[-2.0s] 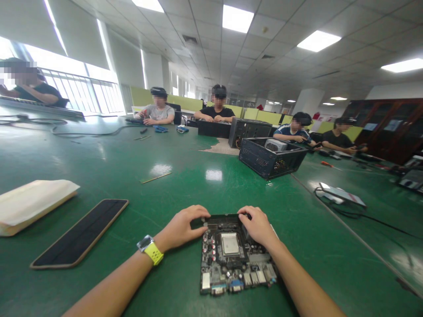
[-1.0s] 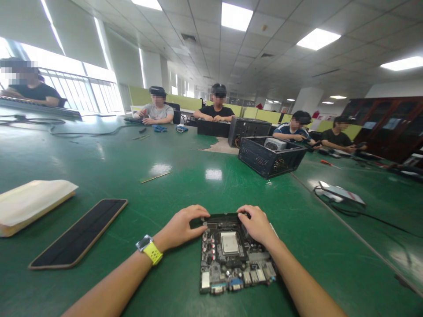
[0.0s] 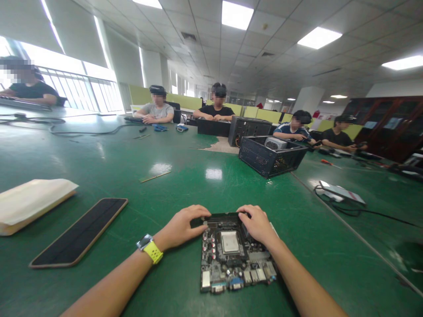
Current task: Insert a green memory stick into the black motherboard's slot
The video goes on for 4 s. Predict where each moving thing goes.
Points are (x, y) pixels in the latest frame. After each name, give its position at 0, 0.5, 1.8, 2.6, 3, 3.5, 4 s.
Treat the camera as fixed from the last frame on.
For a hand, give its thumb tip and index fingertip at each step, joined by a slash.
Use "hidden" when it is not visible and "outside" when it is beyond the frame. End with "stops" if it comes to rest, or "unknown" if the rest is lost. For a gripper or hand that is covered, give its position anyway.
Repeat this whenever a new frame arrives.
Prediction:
black motherboard: (241, 251) (241, 251) (241, 251) (245, 248) (245, 242) (282, 201) (241, 249)
green memory stick: (225, 216) (224, 215) (224, 216) (226, 216) (228, 213) (265, 187) (223, 214)
left hand: (208, 227)/(214, 218) (208, 226)/(213, 217) (208, 226)/(212, 219) (206, 227)/(209, 222) (203, 214)/(203, 215) (203, 216)/(204, 217) (210, 229)/(214, 222)
right hand: (241, 214)/(236, 214) (240, 215)/(236, 212) (240, 214)/(237, 210) (190, 293)/(198, 270) (204, 279)/(209, 272) (267, 212)/(266, 215) (233, 225)/(227, 224)

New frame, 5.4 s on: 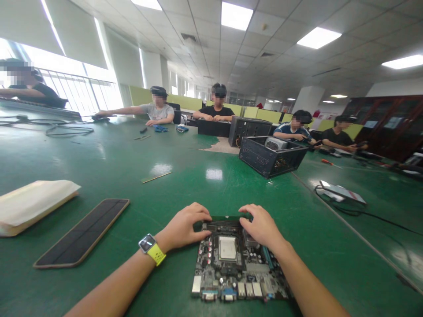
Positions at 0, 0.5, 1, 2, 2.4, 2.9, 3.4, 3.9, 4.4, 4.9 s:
black motherboard: (239, 258) (239, 257) (240, 256) (248, 239) (240, 251) (240, 251) (243, 243) (268, 199) (257, 221) (239, 240)
green memory stick: (226, 219) (226, 220) (226, 220) (230, 211) (221, 218) (224, 214) (223, 214) (253, 184) (240, 200) (227, 209)
left hand: (210, 232)/(214, 224) (210, 233)/(213, 225) (202, 212)/(207, 207) (206, 218)/(211, 215) (209, 228)/(213, 222) (210, 226)/(213, 221) (201, 212)/(206, 206) (201, 212)/(205, 209) (205, 219)/(209, 215) (210, 229)/(217, 210)
right hand: (244, 219)/(239, 214) (244, 219)/(240, 220) (179, 304)/(197, 282) (221, 252)/(217, 251) (240, 212)/(236, 204) (242, 212)/(237, 210) (195, 293)/(205, 277) (249, 208)/(250, 213) (226, 241)/(229, 238) (242, 209)/(239, 205)

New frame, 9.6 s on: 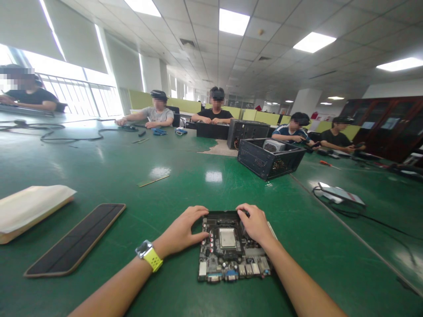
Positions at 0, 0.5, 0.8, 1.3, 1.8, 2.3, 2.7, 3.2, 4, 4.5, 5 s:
black motherboard: (237, 246) (237, 246) (237, 246) (237, 246) (256, 219) (260, 221) (233, 258) stops
green memory stick: (223, 213) (222, 214) (222, 214) (224, 212) (240, 198) (243, 201) (219, 221) stops
left hand: (208, 235)/(212, 214) (208, 235)/(212, 213) (208, 235)/(212, 213) (208, 235)/(212, 211) (202, 219)/(204, 206) (203, 221)/(207, 211) (205, 229)/(206, 224) (199, 226)/(204, 224) (201, 218)/(201, 214) stops
right hand: (240, 211)/(236, 211) (239, 213)/(233, 209) (238, 213)/(233, 209) (209, 250)/(215, 245) (229, 234)/(229, 234) (232, 241)/(232, 241) (236, 216)/(233, 210) (237, 217)/(233, 218) (238, 216)/(233, 216) (238, 216)/(233, 217) (234, 217)/(233, 213)

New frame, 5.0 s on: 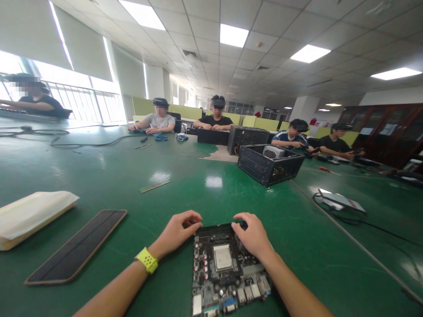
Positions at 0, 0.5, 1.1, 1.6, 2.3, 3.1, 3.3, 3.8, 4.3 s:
black motherboard: (234, 266) (236, 262) (270, 205) (237, 263) (237, 262) (237, 262) (237, 262) (249, 238) (254, 235)
green memory stick: (217, 227) (217, 227) (254, 193) (218, 225) (221, 225) (220, 224) (217, 226) (231, 214) (236, 212)
left hand: (201, 224)/(202, 224) (199, 222)/(201, 222) (198, 222)/(202, 216) (204, 235)/(209, 219) (206, 237)/(210, 229) (205, 237)/(209, 231) (203, 233)/(208, 227) (198, 223)/(202, 219) (201, 227)/(206, 223)
right hand: (234, 224)/(233, 221) outside/(192, 301) (254, 216)/(255, 221) (232, 226)/(228, 226) (237, 222)/(233, 223) (236, 221)/(232, 220) (218, 244)/(219, 241) (215, 265)/(221, 260) (228, 254)/(226, 254)

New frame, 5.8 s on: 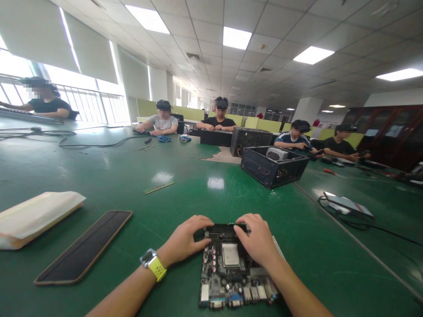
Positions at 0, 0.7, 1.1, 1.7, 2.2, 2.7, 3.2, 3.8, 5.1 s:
black motherboard: (241, 264) (281, 221) (256, 244) (235, 265) stops
green memory stick: (223, 227) (265, 201) (238, 216) (223, 227) stops
left hand: (210, 240)/(216, 228) (205, 228)/(210, 224) (207, 232)/(212, 228) (207, 237)/(211, 234) (207, 237)/(214, 227) unknown
right hand: (235, 229)/(236, 229) (253, 223)/(254, 229) (231, 251)/(229, 256) (239, 227)/(233, 226) (241, 226)/(237, 226) (240, 226)/(236, 227) (240, 227)/(237, 225) (185, 307)/(194, 290) (237, 228)/(232, 222)

